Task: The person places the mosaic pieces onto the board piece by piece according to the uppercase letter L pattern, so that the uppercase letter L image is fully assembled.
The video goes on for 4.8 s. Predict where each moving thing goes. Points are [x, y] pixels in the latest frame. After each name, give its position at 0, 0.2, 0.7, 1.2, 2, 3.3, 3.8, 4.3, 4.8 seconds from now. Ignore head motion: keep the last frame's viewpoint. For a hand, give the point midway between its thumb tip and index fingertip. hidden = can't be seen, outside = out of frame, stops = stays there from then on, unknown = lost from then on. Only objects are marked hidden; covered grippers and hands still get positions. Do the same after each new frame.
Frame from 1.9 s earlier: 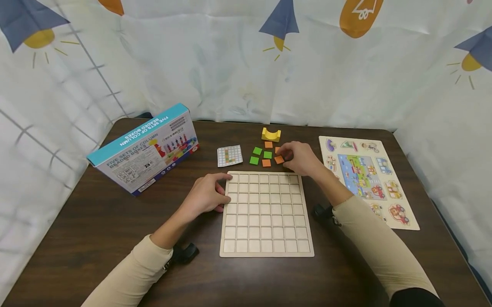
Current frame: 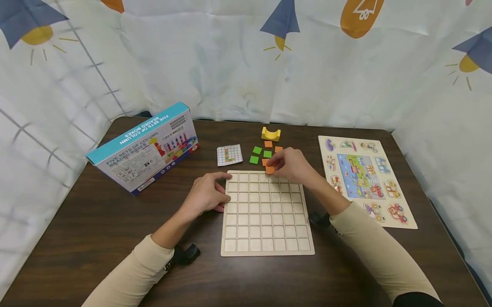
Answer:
orange square mosaic tile: [270, 170] [266, 174] [257, 184] [254, 187] stops
right hand: [263, 172] [259, 177] [250, 186] [247, 190] [247, 190] [262, 165] [264, 156] stops

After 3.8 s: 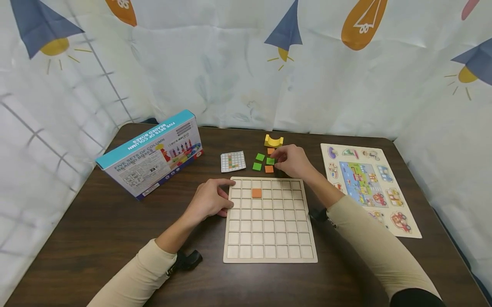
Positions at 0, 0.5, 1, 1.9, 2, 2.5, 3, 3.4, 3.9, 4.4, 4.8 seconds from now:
green square mosaic tile: [270, 161] [270, 161] [270, 161] [272, 161] [272, 162] [271, 169] [270, 176] [265, 185] [260, 197] [257, 202] [257, 202]
right hand: [267, 163] [265, 162] [264, 162] [265, 163] [265, 164] [265, 170] [263, 179] [259, 188] [254, 200] [252, 206] [251, 207]

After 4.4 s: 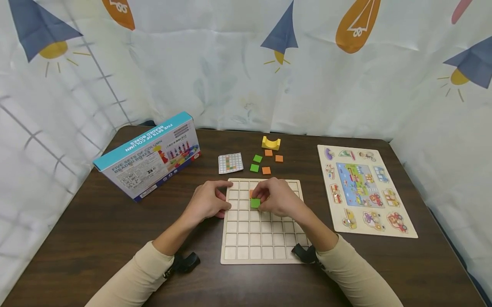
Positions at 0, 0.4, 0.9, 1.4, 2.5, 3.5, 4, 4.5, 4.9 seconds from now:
right hand: [250, 207] [248, 208] [249, 207] [251, 202] [260, 170] [260, 171] [263, 170] [264, 174] [263, 178]

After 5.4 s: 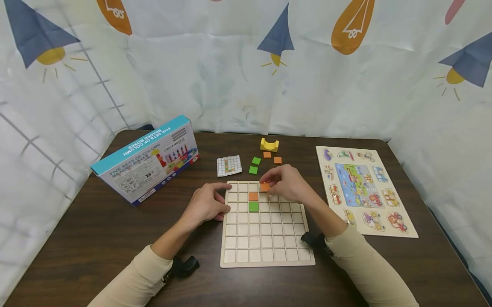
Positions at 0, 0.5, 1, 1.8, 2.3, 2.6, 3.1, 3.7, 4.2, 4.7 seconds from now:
orange square mosaic tile: [264, 187] [259, 197] [257, 204] [255, 215] stops
right hand: [258, 190] [252, 199] [250, 208] [249, 220] [249, 221] [248, 221] [248, 221] [248, 210] [253, 185] [247, 171]

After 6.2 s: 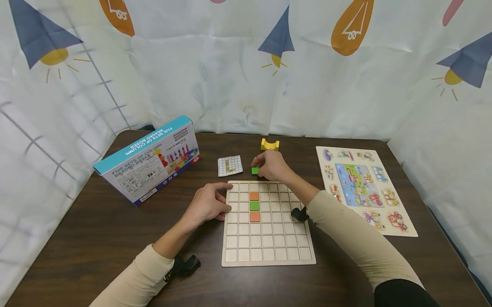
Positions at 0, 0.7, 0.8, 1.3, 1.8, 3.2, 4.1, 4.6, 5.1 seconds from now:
green square mosaic tile: [255, 171] [257, 173] [257, 174] [260, 182] [260, 194] [256, 221] [255, 227] stops
right hand: [248, 171] [250, 175] [250, 176] [253, 184] [254, 196] [250, 226] [249, 232] [249, 232] [251, 225]

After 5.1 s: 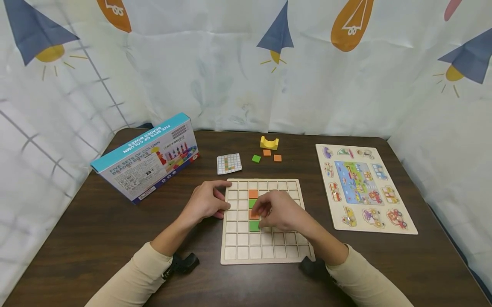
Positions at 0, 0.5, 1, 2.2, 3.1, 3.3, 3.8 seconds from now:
orange square mosaic tile: [278, 158] [278, 158] [278, 158] [277, 158] [278, 159] [278, 162] [274, 173]
right hand: [250, 223] [266, 187] [273, 164] [270, 159] [271, 159] [271, 163] [267, 176]

